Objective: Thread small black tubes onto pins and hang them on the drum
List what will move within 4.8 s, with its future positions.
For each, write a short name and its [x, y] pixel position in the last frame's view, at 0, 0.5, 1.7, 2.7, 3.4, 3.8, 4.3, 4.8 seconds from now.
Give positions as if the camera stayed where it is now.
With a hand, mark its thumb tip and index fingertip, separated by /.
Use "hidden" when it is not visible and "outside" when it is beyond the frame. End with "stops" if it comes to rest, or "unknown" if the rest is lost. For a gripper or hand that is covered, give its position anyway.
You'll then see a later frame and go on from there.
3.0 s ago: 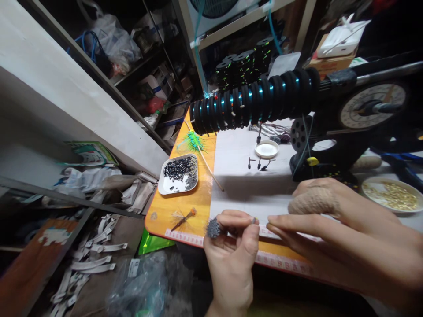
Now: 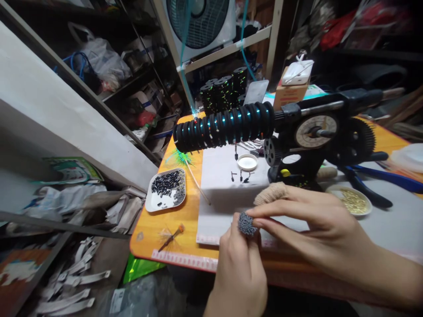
gray-tipped bundle of stoppers: [247, 225] [214, 227] [219, 227] [170, 226] [210, 230] [225, 233] [216, 236] [210, 244]
orange-tipped bundle of stoppers: [172, 238] [172, 238] [172, 238] [175, 233] [232, 225] [247, 224] [230, 227] [225, 234]
left hand: [250, 232]/[240, 213] [225, 226]/[238, 241] [228, 228]/[240, 237] [176, 233]/[176, 234] [234, 227]/[234, 227] [251, 226]/[251, 227] [235, 229]/[239, 225] [230, 232]/[238, 243]
right hand: [259, 215]/[248, 218] [259, 220]/[251, 227] [261, 224]/[248, 228] [262, 227]/[253, 235] [259, 220]/[253, 225] [258, 217]/[251, 223] [258, 228]/[249, 234] [259, 217]/[254, 223]

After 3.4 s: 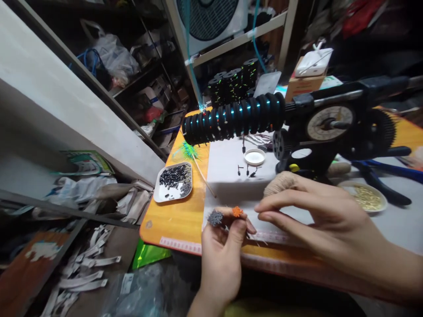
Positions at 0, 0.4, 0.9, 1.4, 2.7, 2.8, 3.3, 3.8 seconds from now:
gray-tipped bundle of stoppers: [215, 218] [230, 221] [221, 225] [215, 231] [222, 221] [225, 219] [226, 220] [225, 228]
orange-tipped bundle of stoppers: [238, 214] [252, 214] [236, 216] [232, 222] [237, 218] [240, 219] stops
left hand: [240, 216]/[240, 218] [257, 216]/[256, 217] [241, 218]/[244, 215] [235, 221]/[243, 231] [243, 217]/[250, 230] [247, 215]/[254, 235] [250, 217]/[255, 235] [247, 222]/[241, 214]
right hand: [264, 210]/[259, 214] [264, 207]/[257, 212] [264, 217]/[254, 222] [265, 207]/[260, 212] [274, 211]/[263, 212] [277, 213]/[263, 213] [278, 211]/[264, 210] [265, 219]/[251, 221]

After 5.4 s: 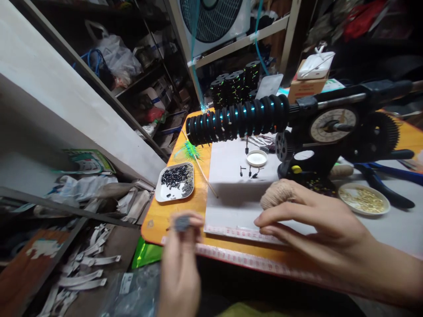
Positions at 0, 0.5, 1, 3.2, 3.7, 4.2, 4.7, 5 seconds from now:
gray-tipped bundle of stoppers: [182, 224] [249, 220] [242, 219] [203, 314] [219, 270] [229, 242] [236, 222] [248, 224]
left hand: [186, 221]/[196, 224] [254, 220]/[266, 225] [250, 223]/[260, 221] [228, 316]/outside unknown
right hand: [267, 222]/[259, 230] [264, 212]/[257, 218] [263, 214]/[265, 222] [276, 264]/[250, 257] [274, 278]/[248, 271] [285, 214]/[264, 215] [264, 219]/[256, 222] [264, 219]/[256, 222]

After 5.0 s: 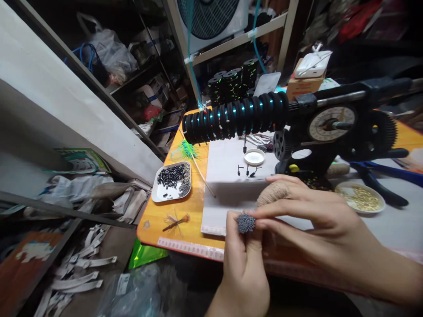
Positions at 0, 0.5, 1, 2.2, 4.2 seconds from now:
gray-tipped bundle of stoppers: [246, 224] [234, 227] [243, 230] [213, 235] hidden
left hand: [252, 223]/[255, 222] [246, 224]/[250, 225] [249, 228]/[255, 226] [221, 228]/[235, 245] [171, 192]/[168, 190]
right hand: [263, 220]/[255, 222] [262, 223]/[254, 227] [261, 223]/[260, 228] [255, 223]/[250, 231] unknown

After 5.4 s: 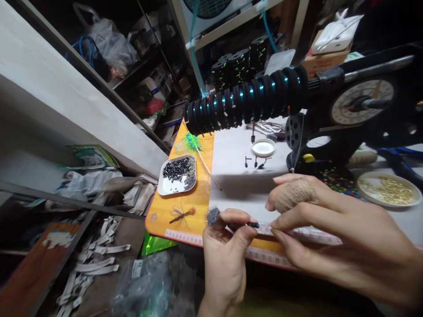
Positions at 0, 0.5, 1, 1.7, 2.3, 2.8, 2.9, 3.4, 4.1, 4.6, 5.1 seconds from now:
gray-tipped bundle of stoppers: [213, 216] [213, 216] [212, 216] [212, 233] [214, 227] [212, 234] [212, 230] [232, 252] [214, 212] [250, 202] [263, 212]
small black tube: [252, 225] [255, 226] [255, 226] [260, 227] [283, 207] [272, 220] [270, 222] [290, 145] hidden hidden hidden
left hand: [258, 224]/[245, 221] [261, 227]/[246, 213] [260, 226]/[246, 217] [264, 227]/[253, 227] [246, 209]/[247, 213] [255, 214]/[264, 223] [254, 213]/[262, 223] [267, 221]/[293, 248] [248, 194]/[240, 191] [265, 198]/[283, 218] [284, 209]/[297, 235]
right hand: [279, 230]/[278, 238] [279, 231]/[281, 240] [279, 232]/[283, 241] [267, 237]/[257, 222] [297, 195]/[281, 200] [281, 224]/[268, 216] [283, 231]/[272, 213] [303, 137]/[289, 145] [281, 216]/[267, 225] [275, 193]/[269, 201] [275, 198]/[272, 210]

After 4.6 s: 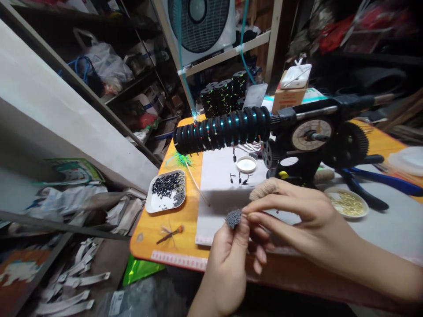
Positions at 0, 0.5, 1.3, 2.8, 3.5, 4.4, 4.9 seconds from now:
gray-tipped bundle of stoppers: [233, 218] [245, 228] [247, 217] [213, 211] [212, 247] [220, 250] [228, 229]
left hand: [245, 215]/[263, 234] [260, 226]/[275, 250] [261, 218]/[262, 238] [228, 213]/[233, 232] [219, 234]/[227, 240] [225, 236]/[232, 239] [236, 226]/[246, 237]
right hand: [252, 211]/[248, 218] [252, 215]/[251, 226] [252, 210]/[249, 217] [252, 211]/[247, 215] [254, 221]/[248, 228] [254, 221]/[248, 228] [254, 229]/[250, 217]

